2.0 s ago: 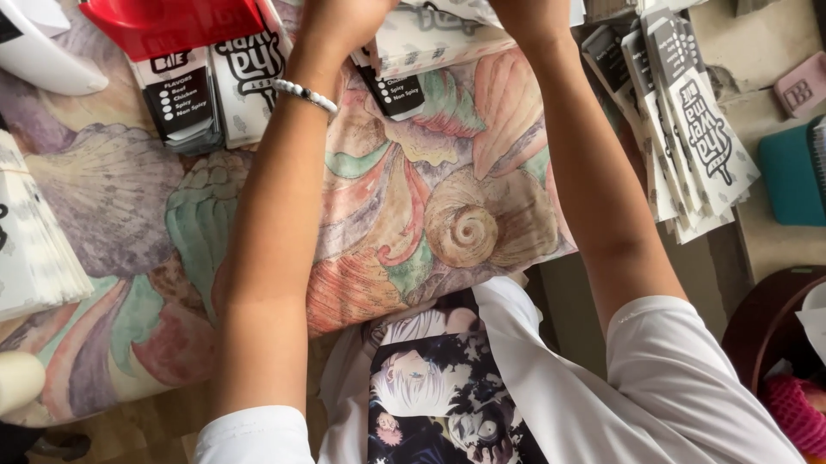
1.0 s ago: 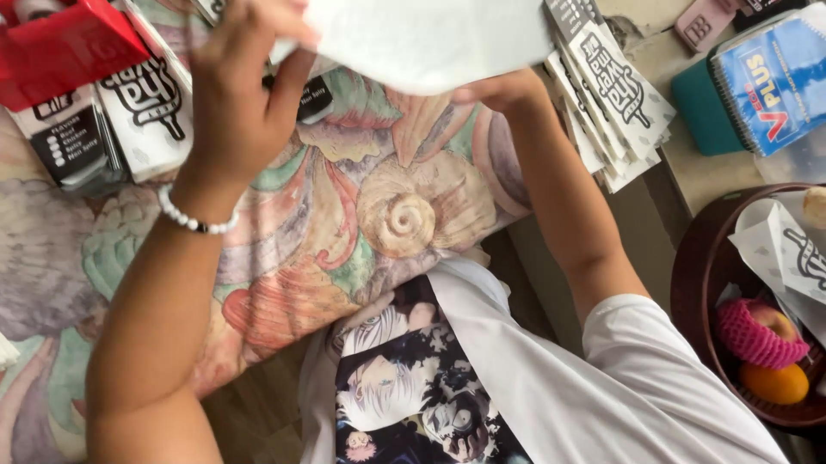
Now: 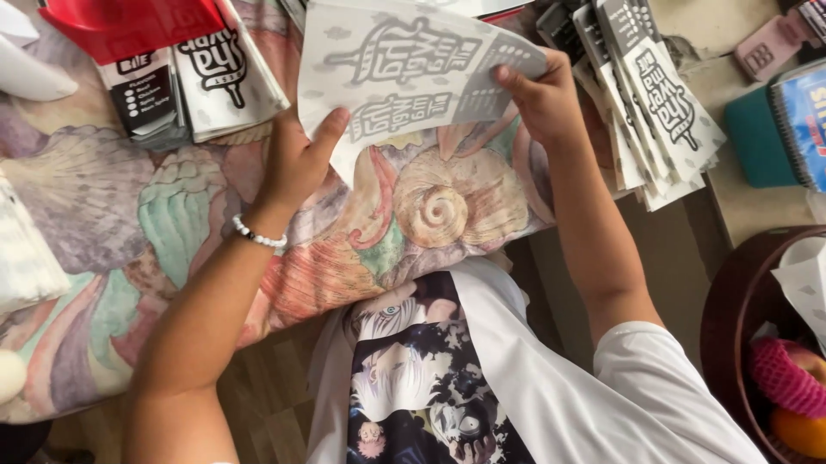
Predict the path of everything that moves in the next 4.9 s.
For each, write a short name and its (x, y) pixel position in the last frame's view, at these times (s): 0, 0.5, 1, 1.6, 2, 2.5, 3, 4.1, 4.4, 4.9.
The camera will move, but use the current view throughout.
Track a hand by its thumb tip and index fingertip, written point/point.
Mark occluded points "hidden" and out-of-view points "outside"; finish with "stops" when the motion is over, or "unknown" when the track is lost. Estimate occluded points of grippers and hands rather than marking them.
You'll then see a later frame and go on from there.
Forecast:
white printed shawarma wrapper: (419, 77) (417, 88) (417, 72) (422, 80) (408, 74) (405, 73) (413, 94) (417, 192) stops
left hand: (347, 113)/(350, 95) (354, 116)/(351, 84) (343, 101)/(355, 101) (349, 107)/(354, 92) (346, 109)/(357, 104) (344, 107)/(352, 90) (361, 144)/(371, 124) (333, 125)/(323, 140) (323, 118)/(312, 145) (346, 133)/(328, 141)
right hand: (502, 73)/(501, 75) (496, 82)/(504, 38) (498, 77)/(499, 51) (497, 80)/(508, 26) (461, 43)/(480, 15) (452, 22)/(457, 25) (459, 31)/(466, 37) (408, 126)/(393, 129) (409, 127)/(381, 126) (403, 139)/(374, 135)

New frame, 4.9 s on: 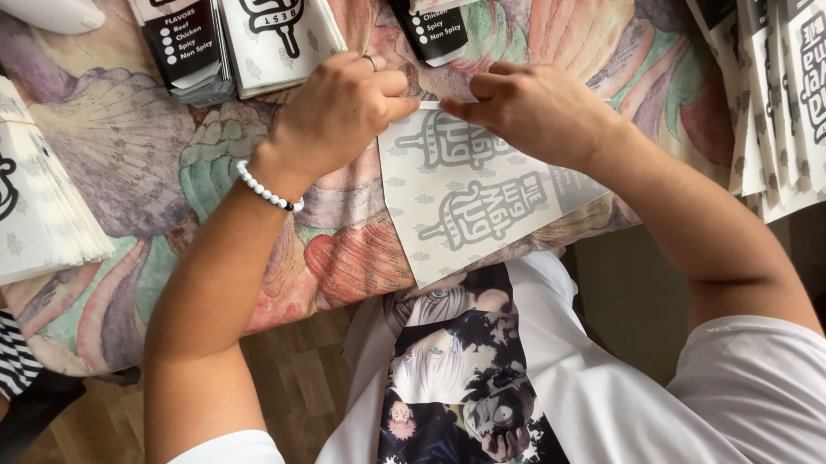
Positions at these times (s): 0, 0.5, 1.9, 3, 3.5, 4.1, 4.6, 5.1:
left hand: (414, 103)/(393, 112) (376, 108)/(376, 110) (417, 134)/(435, 98) (416, 134)/(472, 103) (418, 136)/(470, 101) (404, 124)/(423, 108) (420, 129)/(450, 112) (396, 126)/(458, 102)
right hand: (481, 114)/(446, 107) (487, 103)/(433, 101) (581, 103)/(543, 95) (581, 106)/(519, 104) (646, 105)/(614, 110) (553, 130)/(544, 121) (483, 137)/(478, 127) (598, 122)/(580, 115)

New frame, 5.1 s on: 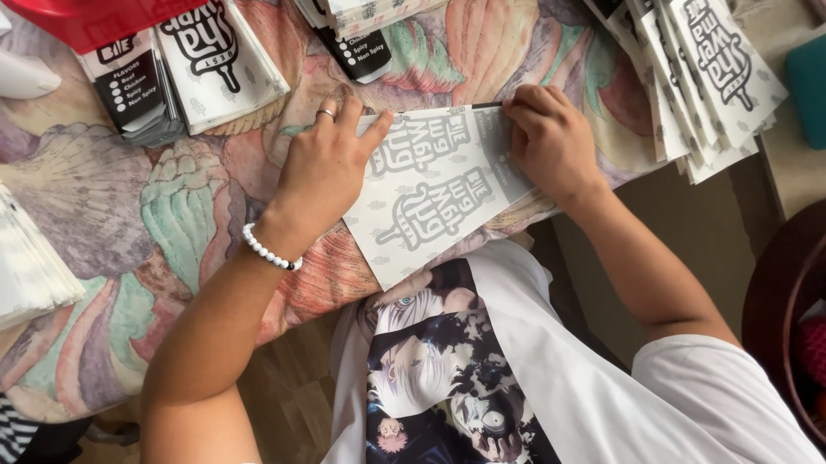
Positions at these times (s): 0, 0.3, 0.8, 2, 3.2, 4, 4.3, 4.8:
white printed shawarma wrapper: (439, 180) (439, 177) (439, 181) (465, 72) (447, 125) stops
left hand: (333, 141)/(388, 113) (364, 129)/(384, 113) (450, 148)/(428, 101) (407, 117)/(406, 108) (350, 111)/(345, 103) (371, 174)/(375, 173) (368, 176)/(369, 177) (368, 180)/(368, 179)
right hand: (519, 113)/(503, 109) (552, 112)/(533, 100) (587, 78)/(584, 59) (542, 146)/(522, 73) unknown

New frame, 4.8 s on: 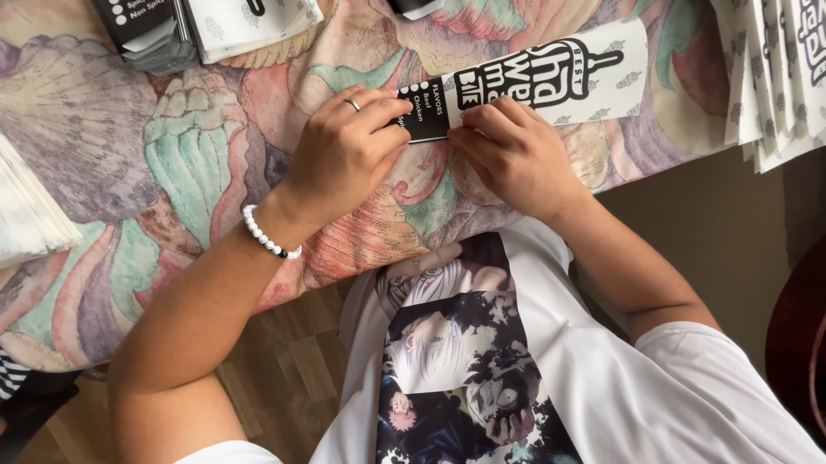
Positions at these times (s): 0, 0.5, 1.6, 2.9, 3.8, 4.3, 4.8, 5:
left hand: (407, 136)/(407, 135) (408, 139)/(415, 142) (408, 133)/(419, 126) (400, 132)/(423, 125) (413, 141)/(423, 142) (428, 146)/(426, 116) (415, 144)/(424, 136) (416, 143)/(423, 137)
right hand: (453, 139)/(452, 133) (473, 137)/(478, 142) (534, 127)/(522, 120) (594, 115)/(575, 118) (589, 118)/(561, 115) (464, 108)/(452, 89) (513, 56)/(491, 63) (599, 21)/(565, 31)

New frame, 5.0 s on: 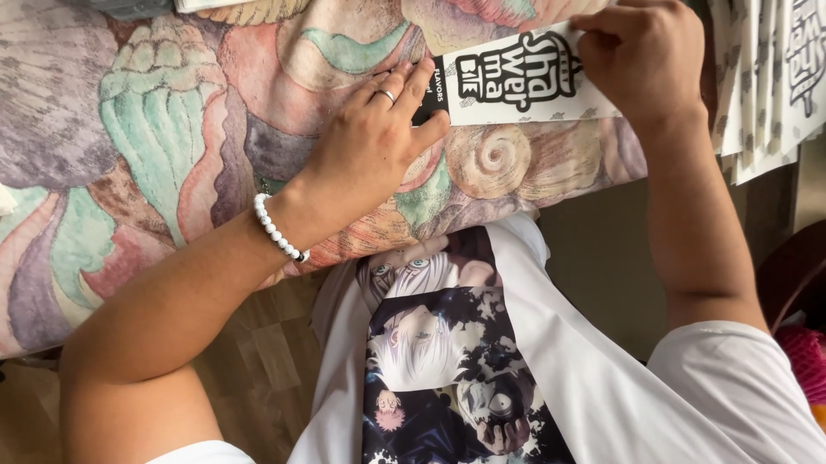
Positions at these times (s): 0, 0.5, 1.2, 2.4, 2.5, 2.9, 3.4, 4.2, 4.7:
white printed shawarma wrapper: (510, 77) (508, 76) (512, 81) (527, 73) (525, 74) (516, 102) (511, 30) outside outside
left hand: (419, 128)/(427, 122) (399, 128)/(463, 110) (401, 119)/(437, 106) (401, 129)/(437, 114) (399, 129)/(437, 115) (426, 113)/(435, 56) (400, 48)/(390, 70) outside outside
right hand: (607, 21)/(572, 28) (523, 127)/(515, 111) (604, 127)/(590, 124) (494, 78)/(490, 38) (490, 71)/(488, 35) (476, 79)/(503, 66) (761, 6)/(811, 8) outside outside

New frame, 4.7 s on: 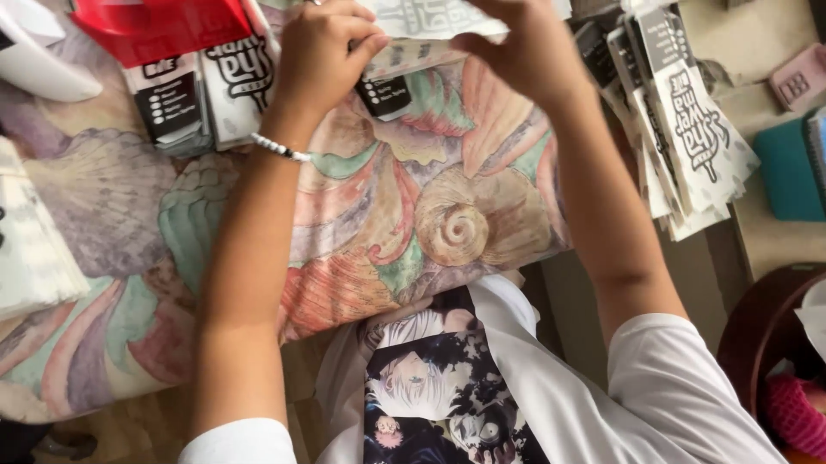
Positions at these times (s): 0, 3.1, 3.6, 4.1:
white printed shawarma wrapper: (432, 17) (423, 16) (443, 34) (459, 49)
right hand: (454, 41)/outside (418, 29)/outside unknown

